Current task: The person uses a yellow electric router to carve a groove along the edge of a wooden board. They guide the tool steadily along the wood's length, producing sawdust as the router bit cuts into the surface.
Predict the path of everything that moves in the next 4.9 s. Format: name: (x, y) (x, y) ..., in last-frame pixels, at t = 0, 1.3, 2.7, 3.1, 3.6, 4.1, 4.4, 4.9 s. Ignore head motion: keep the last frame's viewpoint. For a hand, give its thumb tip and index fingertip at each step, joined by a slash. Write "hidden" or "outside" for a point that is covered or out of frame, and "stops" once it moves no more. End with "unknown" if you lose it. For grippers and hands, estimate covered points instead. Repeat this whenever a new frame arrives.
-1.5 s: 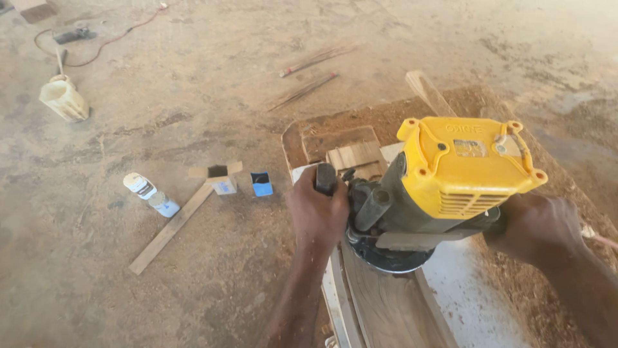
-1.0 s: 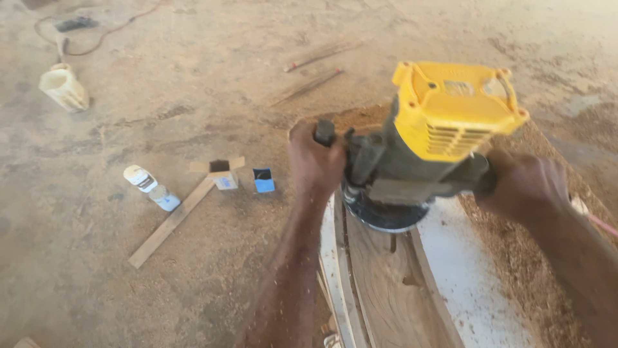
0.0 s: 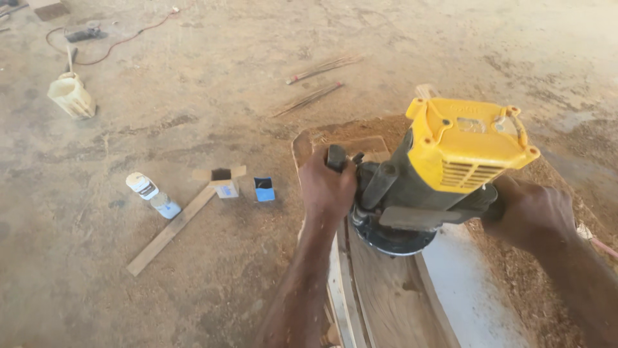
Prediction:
yellow and black electric router: (436, 174) (447, 202) (428, 150) (435, 164) (449, 189) (461, 208) (459, 187) (443, 169)
left hand: (344, 161)/(338, 157) (353, 184)/(347, 181) (344, 137)/(340, 137) (349, 149)/(343, 148) (356, 174)/(349, 170) (365, 187)/(359, 181) (366, 169)/(359, 164) (357, 150)/(352, 152)
right hand: (488, 207)/(491, 195) (505, 230)/(503, 218) (481, 197)/(491, 186) (489, 210)/(499, 196) (504, 230)/(513, 220) (515, 244)/(521, 231) (507, 238)/(522, 218) (495, 224)/(508, 210)

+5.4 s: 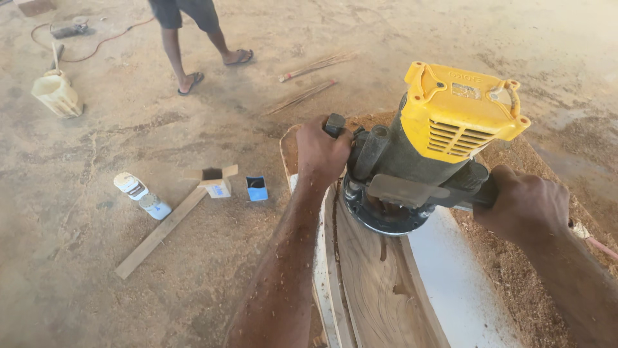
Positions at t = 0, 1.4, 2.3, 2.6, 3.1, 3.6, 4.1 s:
yellow and black electric router: (427, 148) (411, 155) (435, 184) (426, 183) (433, 161) (423, 147) (437, 170)
left hand: (344, 132)/(340, 134) (333, 137)/(325, 137) (347, 162)/(342, 162) (342, 162)/(338, 161) (344, 141)/(340, 142) (340, 131)/(335, 133) (348, 149)/(343, 150)
right hand: (479, 205)/(493, 190) (468, 206)/(477, 195) (495, 236)/(504, 227) (488, 236)/(500, 227) (483, 211)/(498, 207) (478, 200)/(492, 193) (492, 222)/(507, 214)

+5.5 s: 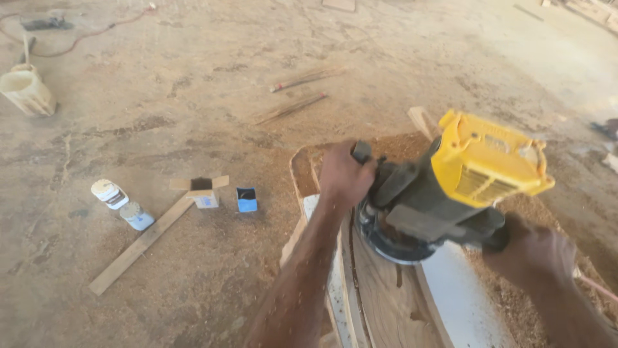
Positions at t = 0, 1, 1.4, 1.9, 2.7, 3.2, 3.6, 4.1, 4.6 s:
yellow and black electric router: (448, 189) (430, 176) (427, 177) (418, 184) (411, 197) (410, 210) (415, 222) (424, 238) (429, 253)
left hand: (370, 160)/(363, 157) (349, 162)/(342, 161) (341, 166)/(337, 163) (331, 174)/(326, 176) (325, 196)/(318, 197) (320, 214)/(317, 221) (322, 229)/(321, 236) (328, 249)/(326, 252) (333, 264)/(332, 268)
right hand: (490, 237)/(505, 236) (475, 227)/(485, 213) (471, 221)/(478, 209) (463, 217)/(465, 203) (448, 224)/(439, 201) (430, 247)/(422, 225) (422, 261)/(416, 241) (422, 272)/(418, 252) (430, 280)/(427, 262)

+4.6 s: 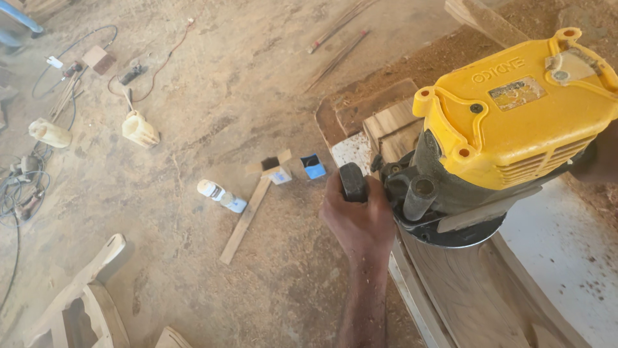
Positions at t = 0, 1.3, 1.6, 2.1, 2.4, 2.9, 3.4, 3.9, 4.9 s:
yellow and black electric router: (492, 147) (523, 130) (499, 80) (483, 105) (481, 88) (491, 97) (500, 104) (495, 69) (490, 38)
left hand: (367, 181)/(368, 185) (381, 147)/(368, 140) (376, 94)/(368, 91) (378, 103)/(371, 99) (379, 92)/(371, 93) (381, 98)/(370, 95) (379, 96)/(373, 94) (377, 83)/(369, 85) (370, 67)/(364, 71)
right hand: (514, 183)/(506, 164) (615, 152)/outside (592, 107)/(607, 92) (586, 127)/(598, 124) (577, 106)/(581, 104) (586, 106)/(588, 103) (592, 113)/(606, 114) (582, 101)/(601, 94) (575, 75)/(584, 49)

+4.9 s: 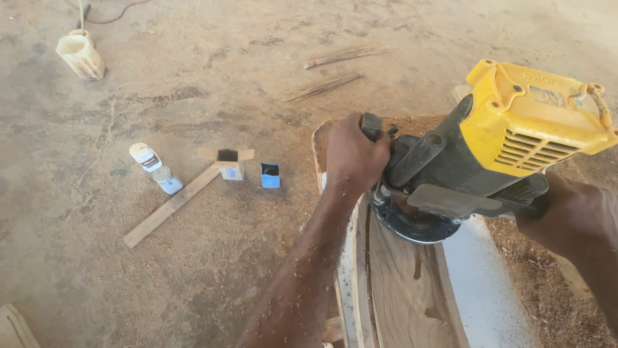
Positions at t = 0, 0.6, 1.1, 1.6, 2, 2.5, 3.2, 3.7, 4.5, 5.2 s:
yellow and black electric router: (481, 155) (470, 154) (457, 163) (453, 170) (451, 175) (454, 180) (457, 187) (465, 198) (475, 210) (474, 212)
left hand: (382, 134)/(373, 133) (368, 140)/(360, 136) (355, 149)/(348, 148) (352, 157)/(345, 156) (351, 163)/(343, 161) (351, 169)/(344, 169) (353, 175)/(345, 175) (356, 183)/(348, 182) (359, 192)/(353, 191) (364, 200)/(355, 199)
right hand: (521, 209)/(533, 192) (505, 203)/(518, 184) (492, 197)/(501, 188) (486, 198)/(478, 184) (487, 209)/(488, 194) (487, 213)/(488, 196) (488, 221)/(485, 202) unknown

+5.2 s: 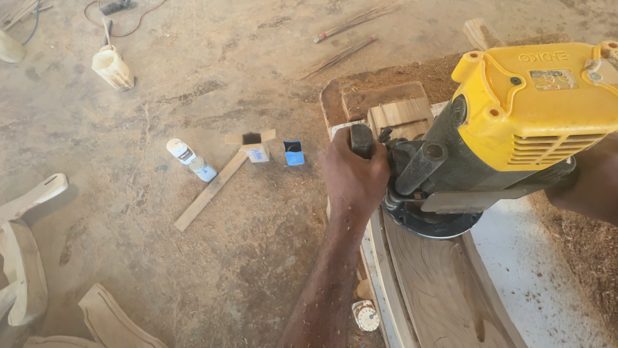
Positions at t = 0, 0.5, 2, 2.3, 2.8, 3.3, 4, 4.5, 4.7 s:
yellow and black electric router: (499, 143) (505, 155) (514, 154) (520, 155) (521, 157) (521, 159) (528, 156) stops
left hand: (374, 143)/(367, 144) (376, 152)/(368, 153) (384, 147)/(374, 142) (386, 148)/(374, 143) (382, 150)/(377, 148) stops
right hand: (544, 176)/(540, 160) (549, 181)/(546, 164) (570, 191)/(576, 177) (565, 189)/(572, 175) (570, 197)/(574, 178) (567, 195)/(569, 176) (578, 198)/(579, 176) (565, 203)/(568, 183) (561, 205)/(565, 185)

